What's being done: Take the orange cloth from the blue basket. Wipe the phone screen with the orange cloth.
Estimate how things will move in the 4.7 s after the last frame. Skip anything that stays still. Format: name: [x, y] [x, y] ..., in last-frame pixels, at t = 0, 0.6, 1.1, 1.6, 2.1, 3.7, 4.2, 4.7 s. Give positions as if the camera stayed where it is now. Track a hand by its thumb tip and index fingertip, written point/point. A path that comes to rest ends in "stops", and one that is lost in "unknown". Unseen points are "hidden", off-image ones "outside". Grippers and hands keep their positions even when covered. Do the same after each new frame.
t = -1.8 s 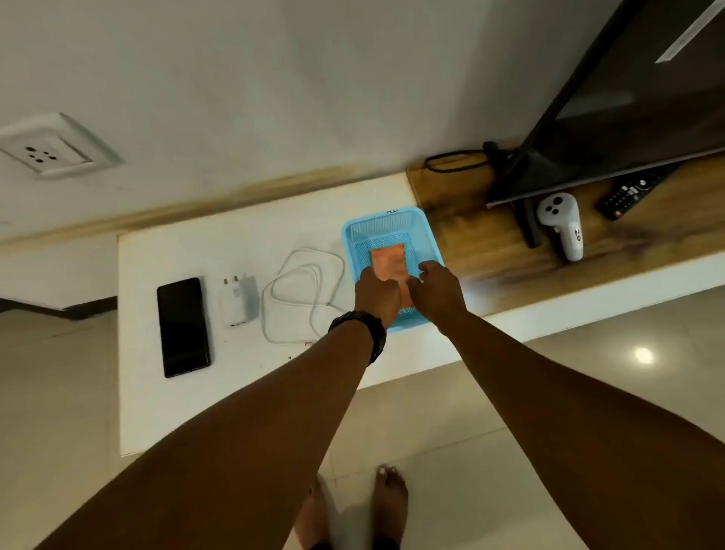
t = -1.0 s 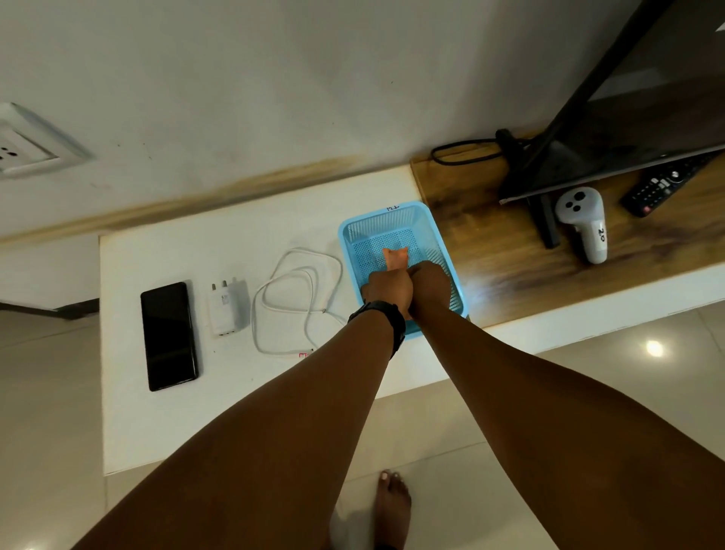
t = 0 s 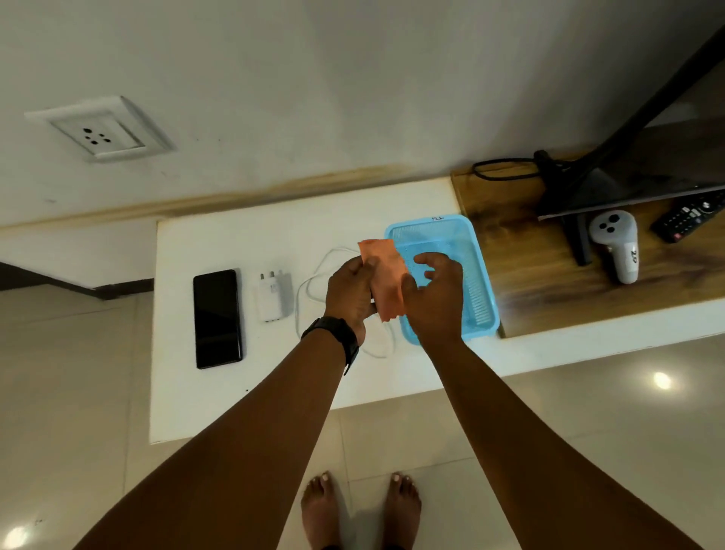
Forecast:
orange cloth: [385, 278] [280, 312] [226, 331] [235, 325] [242, 231] [204, 267] [202, 282] [215, 309]
black smartphone: [217, 318] [217, 318] [218, 316] [220, 319] [220, 318] [214, 320] [216, 309] [222, 290]
left hand: [373, 259]/[383, 257] [234, 288]/[277, 297] [216, 315]/[190, 312] [220, 303]/[237, 306] [164, 272]/[240, 289] [192, 270]/[236, 280] [183, 268]/[232, 275] [187, 271]/[235, 280]
right hand: [407, 272]/[417, 258] [276, 289]/[272, 299] [230, 311]/[229, 318] [247, 307]/[242, 310] [254, 245]/[254, 243] [197, 291]/[192, 254] [177, 300]/[183, 275] [193, 343]/[189, 306]

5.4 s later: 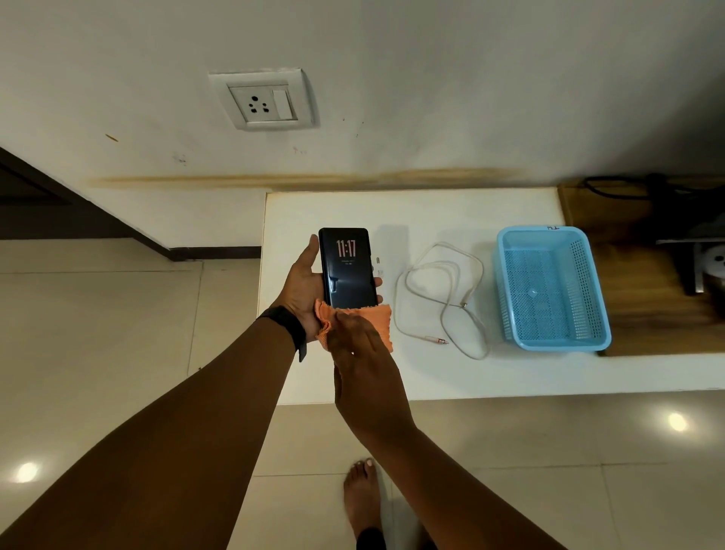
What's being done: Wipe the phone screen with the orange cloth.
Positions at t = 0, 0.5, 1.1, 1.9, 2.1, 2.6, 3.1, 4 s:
orange cloth: [357, 323] [354, 335] [368, 320] [352, 279] [350, 259] [356, 243] [346, 245] [350, 290]
black smartphone: [349, 285] [344, 284] [343, 280] [342, 281] [340, 284] [335, 283] [325, 291] [342, 268]
left hand: [319, 240]/[369, 264] [315, 237]/[367, 260] [308, 237]/[364, 257] [311, 238]/[358, 258] [315, 240]/[362, 261] [318, 239]/[358, 253] [319, 245]/[356, 261] [317, 241]/[360, 269]
right hand: [332, 369]/[332, 322] [330, 385]/[332, 336] [342, 363]/[363, 319] [347, 314]/[361, 272] [345, 293]/[359, 251] [336, 280]/[352, 232] [326, 289]/[329, 241] [320, 342]/[327, 291]

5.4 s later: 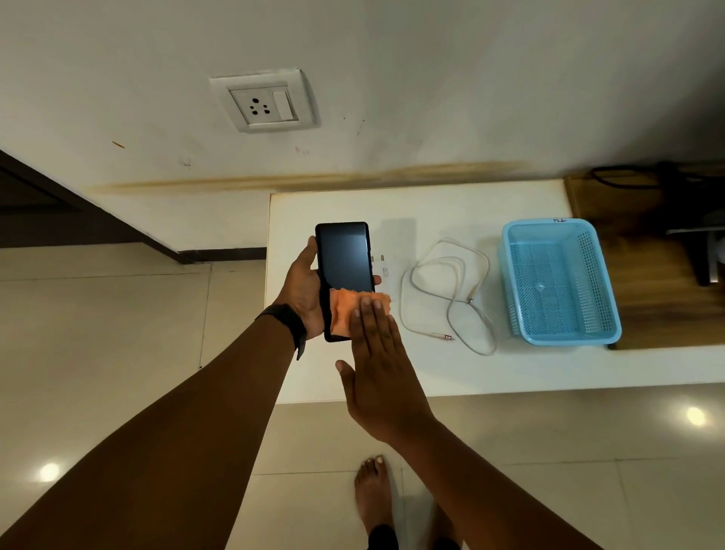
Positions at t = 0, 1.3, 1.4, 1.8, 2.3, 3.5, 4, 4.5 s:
orange cloth: [358, 313] [350, 262] [352, 277] [353, 325] [365, 322] [352, 235] [348, 297] [347, 324]
black smartphone: [346, 281] [348, 238] [350, 252] [345, 284] [346, 280] [328, 285] [339, 272] [337, 284]
left hand: [316, 239]/[367, 258] [320, 241]/[360, 261] [323, 242]/[365, 267] [320, 242]/[365, 267] [321, 238]/[371, 262] [310, 231]/[355, 254] [296, 224]/[355, 257] [334, 260]/[360, 269]
right hand: [342, 358]/[359, 309] [325, 308]/[325, 258] [325, 327]/[325, 273] [320, 381]/[324, 330] [339, 370]/[356, 320] [336, 269]/[339, 225] [327, 336]/[321, 298] [355, 346]/[346, 332]

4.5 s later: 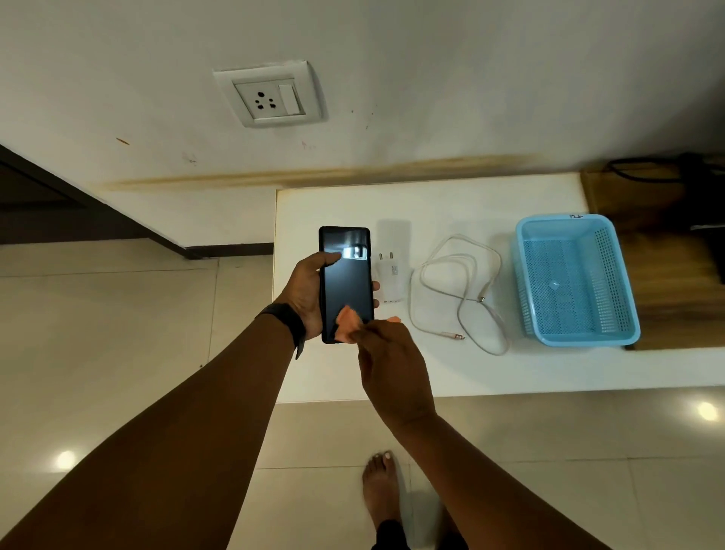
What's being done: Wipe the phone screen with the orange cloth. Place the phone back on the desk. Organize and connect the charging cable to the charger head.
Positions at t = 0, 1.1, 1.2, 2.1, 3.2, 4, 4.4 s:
orange cloth: [356, 324] [354, 345] [352, 344] [337, 341] [417, 348] [469, 369] [471, 368]
black smartphone: [346, 284] [328, 307] [327, 306] [322, 302] [332, 295] stops
left hand: [342, 259]/[369, 268] [324, 298]/[312, 289] [324, 298]/[312, 289] [315, 295]/[304, 284] [373, 296]/[365, 280] [423, 329]/[428, 322] [420, 311]/[424, 301]
right hand: [364, 347]/[355, 332] [347, 306]/[347, 320] [345, 305]/[348, 314] [341, 301]/[348, 305] [432, 320]/[419, 314] [485, 347]/[483, 340] [488, 342]/[482, 342]

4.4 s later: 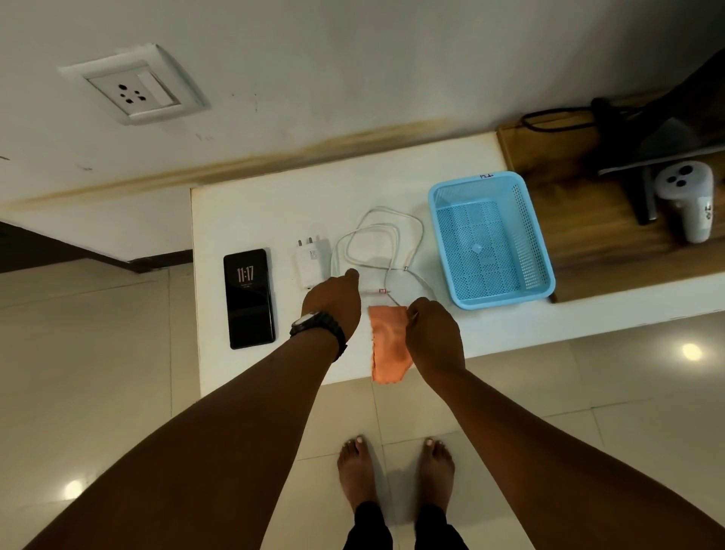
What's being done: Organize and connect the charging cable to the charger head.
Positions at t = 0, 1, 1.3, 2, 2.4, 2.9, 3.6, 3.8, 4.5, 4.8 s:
orange cloth: [390, 342] [374, 318] stops
white charging cable: [381, 254] [395, 227] [390, 187] [353, 196] [346, 268] [354, 276] [337, 272] [340, 280] [337, 277] [343, 294]
left hand: [343, 293]/[348, 282] [322, 208]/[322, 210] [279, 162]/[289, 170] [304, 219]/[314, 218] [261, 211]/[272, 198] [256, 249]/[266, 232] [287, 230]/[298, 211] [299, 217]/[307, 206] [310, 205]/[321, 213] [318, 258]/[282, 264]
right hand: [415, 314]/[410, 315] [411, 270]/[411, 253] [385, 233]/[410, 222] [345, 225]/[333, 215] [361, 281]/[337, 267] [387, 237]/[408, 223] [396, 217]/[381, 213] [378, 204]/[374, 194] [337, 176]/[340, 187] [384, 181]/[370, 190]

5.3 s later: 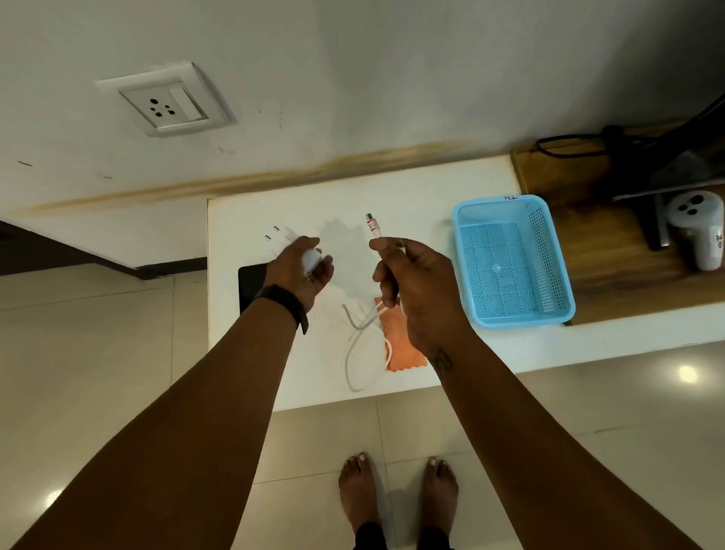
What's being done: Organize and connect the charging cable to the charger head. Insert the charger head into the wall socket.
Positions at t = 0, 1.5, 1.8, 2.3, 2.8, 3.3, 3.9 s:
white charging cable: [367, 335] [363, 362] [360, 363] [370, 347] [364, 328] [332, 335] [311, 332]
white charger head: [297, 249] [311, 211] [308, 208] [309, 200] [293, 203] [277, 200] [240, 205]
left hand: [321, 244]/[321, 247] [324, 188]/[328, 207] [327, 185]/[329, 207] [330, 180]/[327, 198] [316, 180]/[314, 193] [274, 190]/[288, 200] [236, 201]/[257, 212]
right hand: [379, 242]/[370, 245] [341, 240]/[357, 271] [339, 240]/[351, 270] [334, 229]/[358, 256] [367, 209]/[355, 227] [285, 200]/[304, 215] [233, 210]/[259, 217]

